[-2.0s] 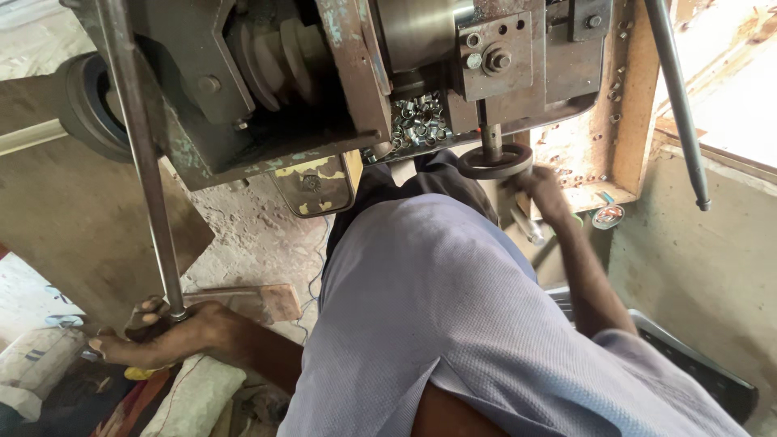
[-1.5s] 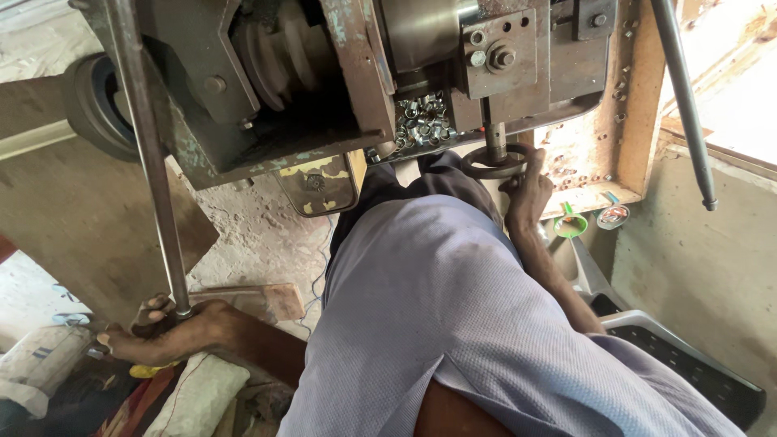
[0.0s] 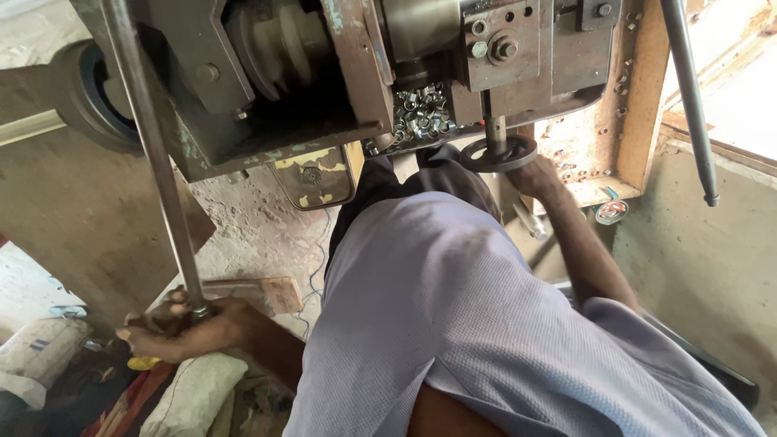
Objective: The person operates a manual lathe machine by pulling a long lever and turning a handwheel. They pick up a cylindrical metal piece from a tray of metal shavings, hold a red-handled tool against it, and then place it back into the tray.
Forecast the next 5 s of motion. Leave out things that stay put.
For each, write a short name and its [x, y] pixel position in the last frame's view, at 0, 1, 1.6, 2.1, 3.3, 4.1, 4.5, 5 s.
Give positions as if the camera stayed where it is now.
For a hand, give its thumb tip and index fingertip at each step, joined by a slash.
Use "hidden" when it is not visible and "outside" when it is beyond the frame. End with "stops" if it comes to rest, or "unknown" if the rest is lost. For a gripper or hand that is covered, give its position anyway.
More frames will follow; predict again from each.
left hand: [125, 339]/[127, 310] [104, 338]/[117, 312] [102, 339]/[119, 315] [111, 337]/[119, 311] [109, 335]/[119, 314] [107, 335]/[123, 312] [102, 331]/[117, 308] [130, 336]/[135, 310]
right hand: [487, 159]/[498, 151] [552, 153]/[519, 171] [571, 148]/[537, 179] [507, 158]/[503, 160] [507, 166]/[493, 173] [570, 146]/[539, 177] [488, 160]/[487, 161] [499, 160]/[490, 154]

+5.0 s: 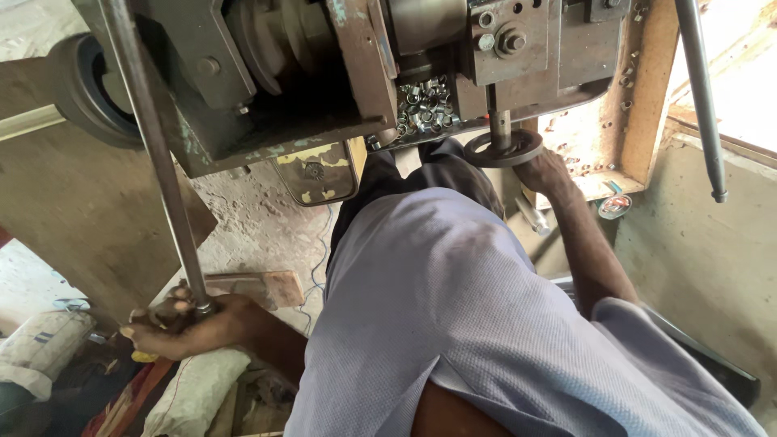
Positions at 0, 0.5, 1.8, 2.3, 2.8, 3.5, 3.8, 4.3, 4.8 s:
left hand: [131, 338]/[136, 311] [110, 334]/[119, 313] [124, 334]/[125, 310] [127, 335]/[122, 317] [107, 336]/[118, 314] [116, 335]/[124, 317] [108, 338]/[129, 316] [145, 316]/[125, 310] [143, 329]/[136, 314]
right hand: [501, 155]/[491, 149] [514, 158]/[508, 145] [481, 163]/[481, 157] [479, 167]/[475, 166] [504, 173]/[495, 176] [568, 149]/[527, 174] [575, 150]/[540, 178] [482, 155]/[479, 159] [497, 158]/[496, 149]

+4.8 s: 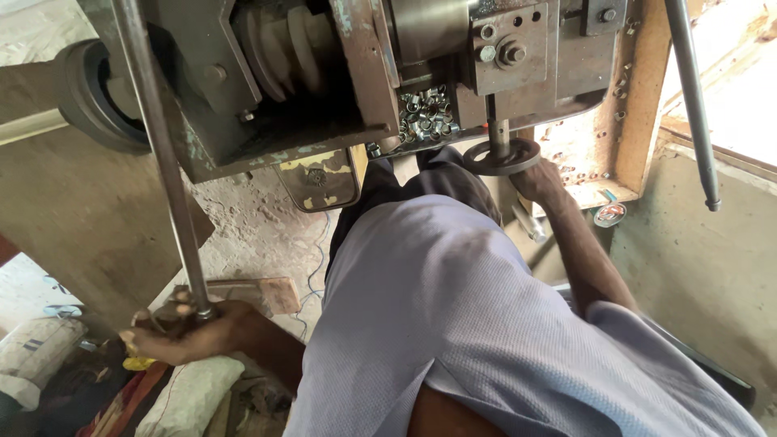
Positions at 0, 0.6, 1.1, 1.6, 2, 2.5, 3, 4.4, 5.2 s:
left hand: [140, 329]/[133, 314] [105, 341]/[121, 315] [111, 339]/[126, 315] [138, 340]/[119, 316] [151, 321]/[113, 324] [160, 318]/[119, 330] [116, 341]/[120, 308] [177, 294]/[123, 325] [154, 315]/[123, 328]
right hand: [495, 162]/[495, 153] [490, 170]/[486, 163] [559, 159]/[518, 174] [579, 152]/[540, 179] [478, 165]/[471, 167] [481, 164]/[481, 164] [513, 174]/[503, 174] [492, 163]/[482, 174] [488, 159]/[485, 158]

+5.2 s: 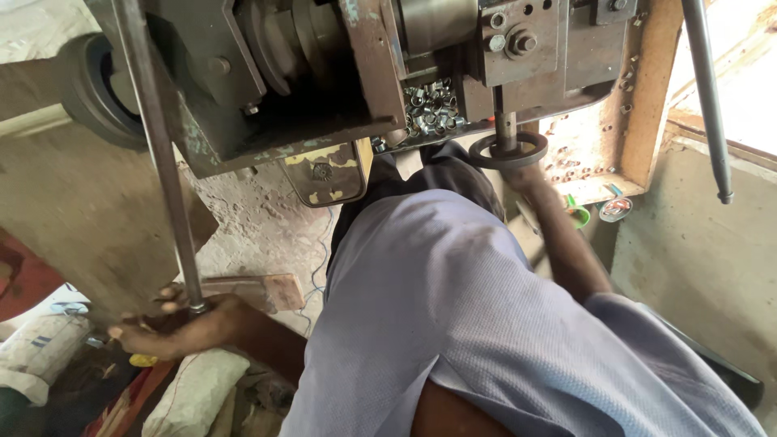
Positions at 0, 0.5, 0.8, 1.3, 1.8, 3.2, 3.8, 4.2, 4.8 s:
left hand: [154, 312]/[124, 326] [129, 327]/[124, 314] [153, 330]/[121, 309] [172, 318]/[117, 324] [159, 312]/[125, 313] [155, 326]/[123, 314] [180, 313]/[126, 326] [163, 314]/[112, 322] [163, 313]/[117, 325]
right hand: [490, 156]/[487, 155] [486, 173]/[483, 163] [557, 150]/[527, 158] [578, 143]/[539, 174] [501, 153]/[501, 155] [557, 148]/[523, 154] [577, 144]/[539, 175] [516, 150]/[508, 157] [493, 158]/[487, 153]

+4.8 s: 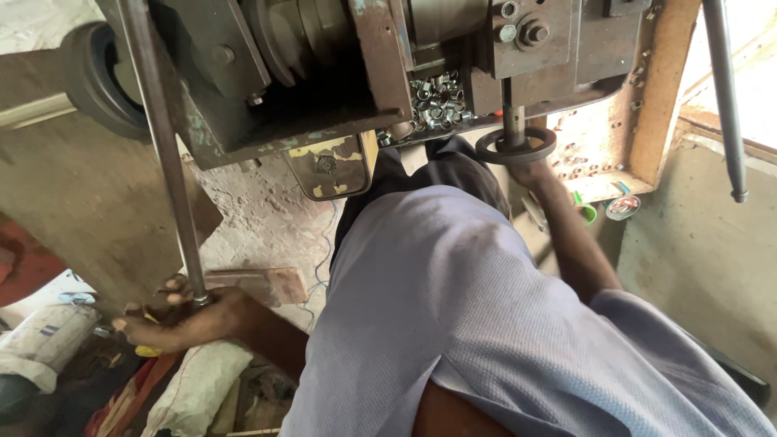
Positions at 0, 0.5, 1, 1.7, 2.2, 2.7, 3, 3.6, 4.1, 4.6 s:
left hand: [165, 303]/[119, 315] [122, 335]/[128, 305] [149, 316]/[118, 313] [153, 309]/[114, 314] [154, 312]/[136, 307] [123, 336]/[133, 303] [144, 328]/[125, 310] [134, 334]/[115, 322] [122, 329]/[132, 300] [138, 330]/[147, 304]
right hand: [499, 152]/[493, 146] [490, 165]/[488, 161] [581, 145]/[545, 174] [486, 153]/[484, 158] [500, 145]/[500, 145] [527, 156]/[514, 153] [514, 158]/[502, 161] [587, 142]/[545, 172] [509, 150]/[503, 154] [506, 153]/[502, 146]

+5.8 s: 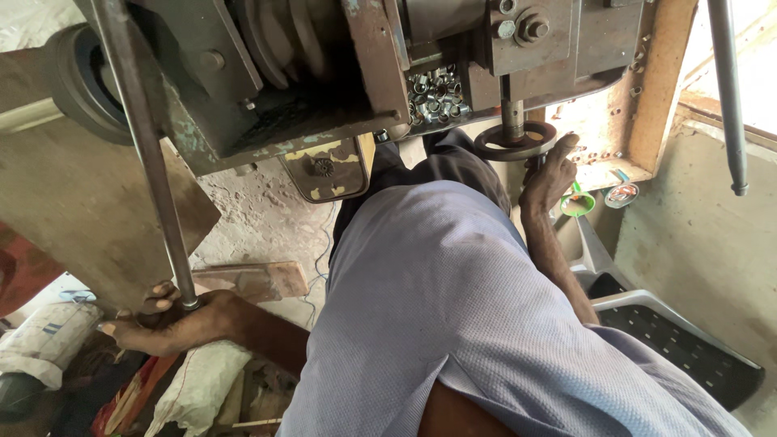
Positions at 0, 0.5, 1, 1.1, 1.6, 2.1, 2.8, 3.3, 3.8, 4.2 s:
long steel lever: [148, 151] [161, 152] [158, 152] [157, 154] [152, 149] [150, 148] [149, 146] [149, 136] [166, 144] [153, 141]
left hand: [112, 336]/[132, 311] [159, 325]/[129, 312] [152, 322]/[124, 309] [174, 304]/[134, 324] [109, 328]/[127, 307] [111, 332]/[135, 311] [129, 335]/[125, 313] [198, 295]/[128, 321] [133, 334]/[147, 304] [140, 326]/[123, 306]
right hand: [576, 139]/[536, 167] [568, 137]/[539, 163] [523, 162]/[511, 163] [486, 157]/[486, 155] [495, 165]/[486, 172] [534, 141]/[513, 147] [585, 128]/[545, 162] [528, 148]/[521, 147] [504, 141]/[497, 133] [517, 146]/[514, 137]

